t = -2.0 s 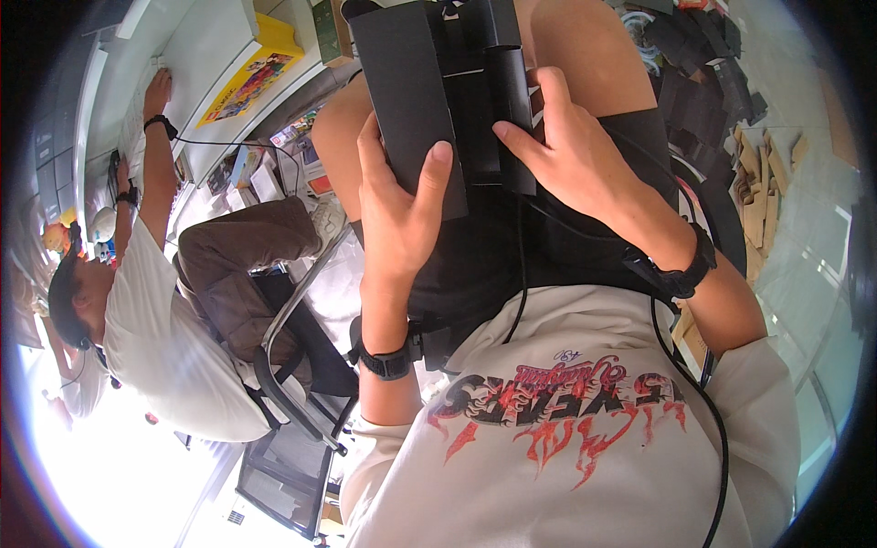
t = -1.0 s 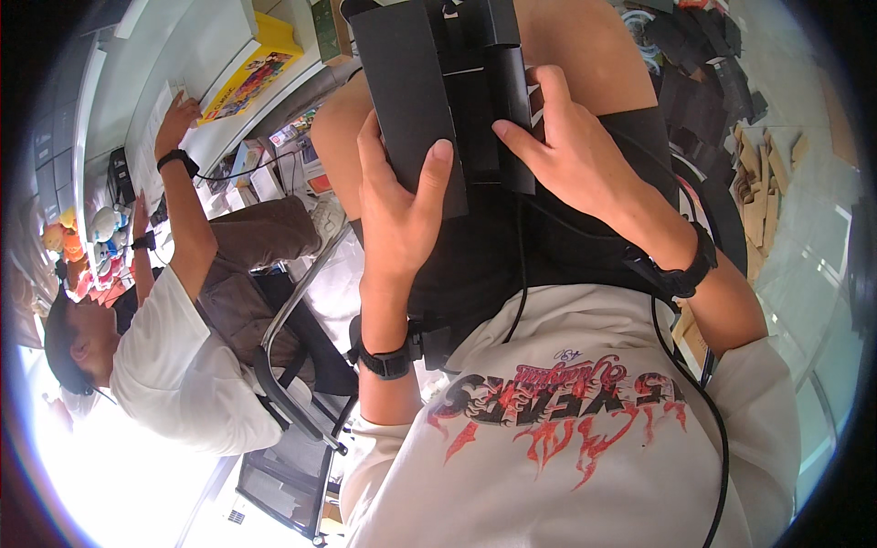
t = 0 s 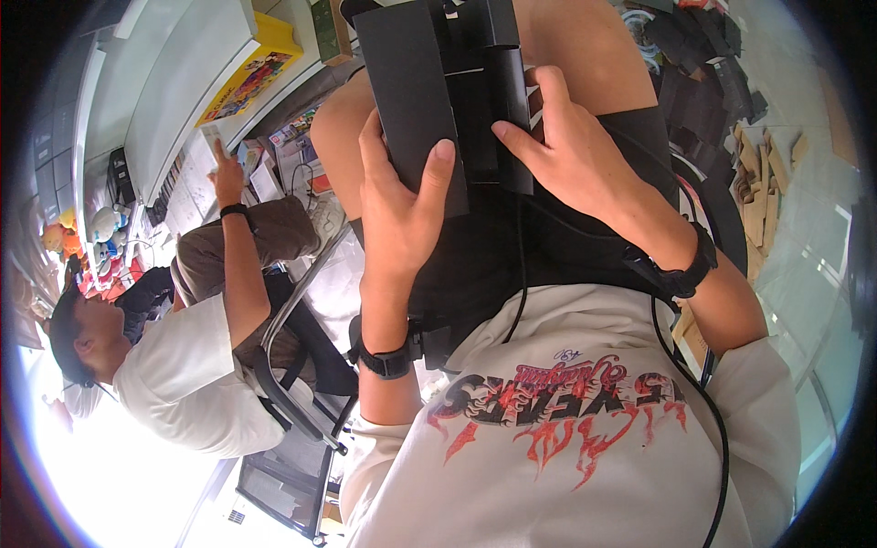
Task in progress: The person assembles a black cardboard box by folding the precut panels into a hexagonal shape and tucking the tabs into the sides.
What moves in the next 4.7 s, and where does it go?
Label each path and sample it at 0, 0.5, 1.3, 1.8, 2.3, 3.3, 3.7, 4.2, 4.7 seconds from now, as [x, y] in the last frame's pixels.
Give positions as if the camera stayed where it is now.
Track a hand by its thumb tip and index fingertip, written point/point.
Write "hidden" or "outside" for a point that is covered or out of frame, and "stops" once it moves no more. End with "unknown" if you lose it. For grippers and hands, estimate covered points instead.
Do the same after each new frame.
black cardboard box: [449, 97] [452, 99] [472, 85] [463, 91] [475, 107] [481, 105] stops
left hand: [451, 142]/[385, 102] [452, 144]/[386, 106] [451, 150]/[384, 93] [487, 162]/[386, 99] [495, 177]/[408, 107] [485, 171]/[410, 109] [482, 173]/[406, 111] [489, 170]/[406, 113] [490, 171]/[406, 114]
right hand: [502, 128]/[532, 89] [504, 129]/[535, 90] [513, 117]/[534, 79] [506, 113]/[523, 51] [515, 107]/[536, 52] [519, 86]/[535, 54] [520, 87]/[531, 50] [527, 85]/[538, 47] [525, 84]/[538, 49]

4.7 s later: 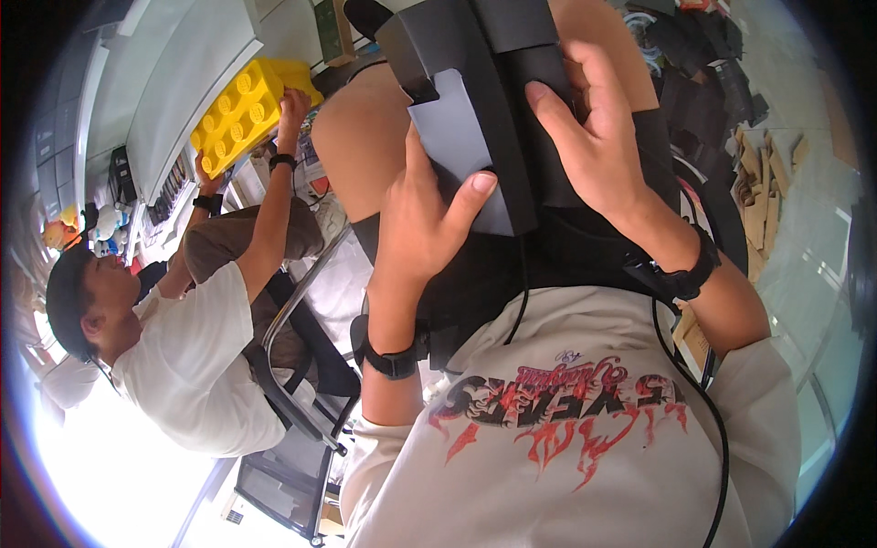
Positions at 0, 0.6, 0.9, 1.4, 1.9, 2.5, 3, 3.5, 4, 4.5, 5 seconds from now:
black cardboard box: [488, 108] [523, 77] [520, 72] [515, 80] [510, 85] [502, 92] [497, 101] [504, 98] [506, 90] [497, 80] [486, 71]
left hand: [494, 175]/[412, 118] [531, 137]/[448, 84] [528, 131]/[444, 80] [523, 138]/[441, 84] [521, 145]/[439, 87] [513, 153]/[431, 92] [511, 165]/[423, 105] [518, 165]/[426, 105] [503, 153]/[421, 90] [470, 141]/[395, 92] [411, 128]/[351, 93]
right hand: [528, 90]/[542, 55] [562, 61]/[570, 35] [559, 56]/[568, 30] [555, 62]/[563, 33] [551, 67]/[556, 35] [542, 74]/[553, 43] [537, 82]/[549, 50] [544, 79]/[555, 51] [538, 83]/[553, 64] [558, 82]/[561, 34] [561, 84]/[592, 12]

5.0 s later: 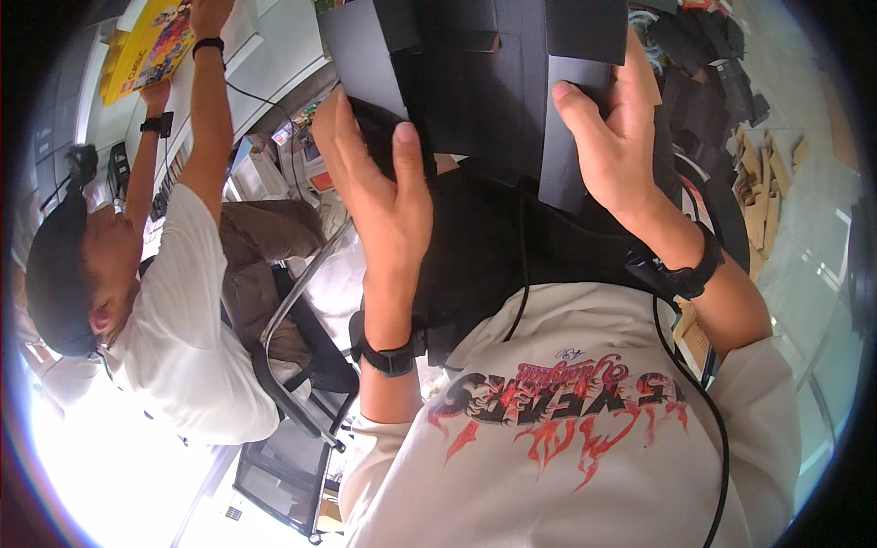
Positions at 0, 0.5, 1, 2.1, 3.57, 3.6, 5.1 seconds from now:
black cardboard box: [480, 75] [480, 79] [471, 78] [469, 79] [458, 78] [457, 77] [496, 90]
left hand: [404, 133]/[343, 97] [430, 149]/[390, 104] [392, 138]/[373, 105] [406, 135]/[359, 94] [385, 126]/[332, 106] [383, 127]/[332, 107] [454, 141]/[410, 92]
right hand: [557, 89]/[590, 14] [543, 87]/[550, 48] [544, 81]/[566, 36] [535, 71]/[573, 5] [539, 59]/[562, 6] [540, 59]/outside [554, 65]/[549, 45]

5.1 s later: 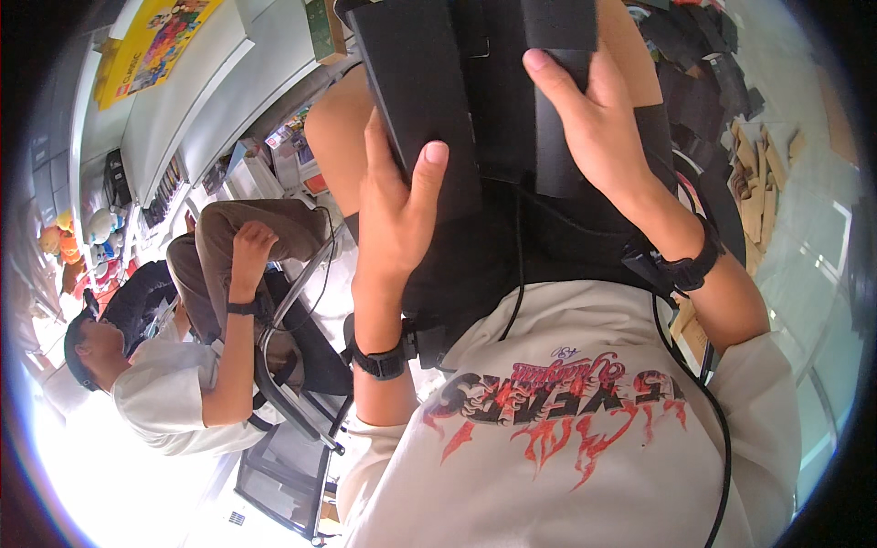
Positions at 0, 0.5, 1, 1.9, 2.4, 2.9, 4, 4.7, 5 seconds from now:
black cardboard box: [480, 89] [481, 93] [477, 96] [478, 87] [476, 87] [472, 89] [514, 105] [481, 113] [473, 111]
left hand: [438, 141]/[394, 94] [483, 168]/[397, 94] [488, 174]/[391, 91] [480, 173]/[387, 81] [468, 157]/[377, 82] [456, 156]/[388, 102] [507, 184]/[425, 91] [494, 182]/[400, 97] [483, 179]/[398, 103]
right hand: [538, 62]/[534, 41] [541, 63]/[518, 35] [509, 86]/[505, 23] [493, 158]/[517, 47] [497, 122]/[510, 15] [488, 117]/[501, 18] [510, 159]/[510, 69] [549, 104]/[523, 71] [556, 88]/[526, 61]

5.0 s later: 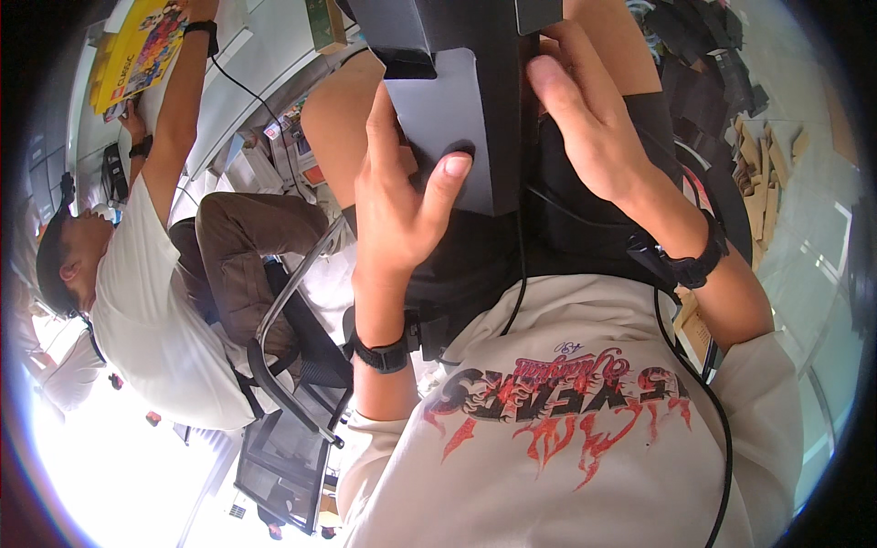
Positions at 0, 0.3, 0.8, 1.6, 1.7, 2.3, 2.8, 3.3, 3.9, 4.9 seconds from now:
black cardboard box: [460, 85] [463, 80] [470, 74] [469, 72] [467, 71] [451, 73] [427, 71] [423, 73] [431, 72] [447, 77]
left hand: [470, 154]/[384, 79] [467, 147]/[387, 77] [461, 137]/[380, 69] [408, 120]/[367, 75] [407, 120]/[364, 71] [414, 115]/[352, 69] [385, 119]/[322, 71] [382, 116]/[336, 64] [392, 123]/[343, 70] [424, 123]/[366, 65]
right hand: [546, 60]/[517, 36] [525, 69]/[521, 37] [531, 63]/[528, 35] [541, 69]/[542, 38] [539, 69]/[540, 37] [520, 72]/[518, 40] [506, 67]/[504, 38] [498, 77]/[497, 45] [502, 76]/[510, 48] [519, 82]/[525, 51]

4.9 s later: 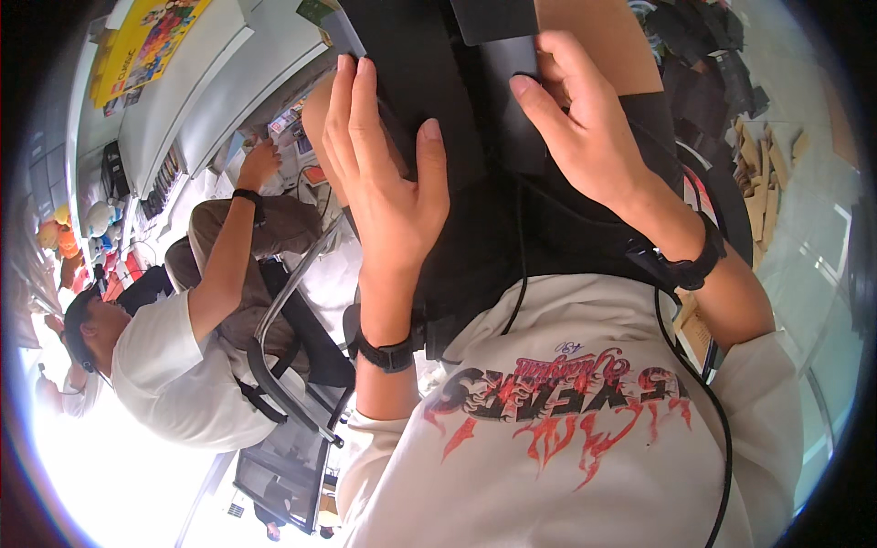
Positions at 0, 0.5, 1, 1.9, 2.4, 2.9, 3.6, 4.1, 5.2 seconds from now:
black cardboard box: [444, 78] [442, 78] [431, 77] [418, 73] [413, 72] [441, 80] [430, 77] [422, 78] [406, 92]
left hand: [421, 123]/[363, 66] [420, 125]/[368, 64] [411, 120]/[364, 61] [401, 117]/[346, 76] [403, 117]/[339, 82] [418, 126]/[365, 98] [375, 122]/[356, 97] [371, 124]/[345, 94] [383, 126]/[347, 83]
right hand: [515, 82]/[522, 52] [510, 87]/[516, 55] [500, 84]/[507, 51] [483, 79]/[489, 49] [479, 75]/[485, 49] [507, 85]/[513, 57] [497, 85]/[497, 59] [481, 83]/[492, 55] [477, 83]/[461, 37]

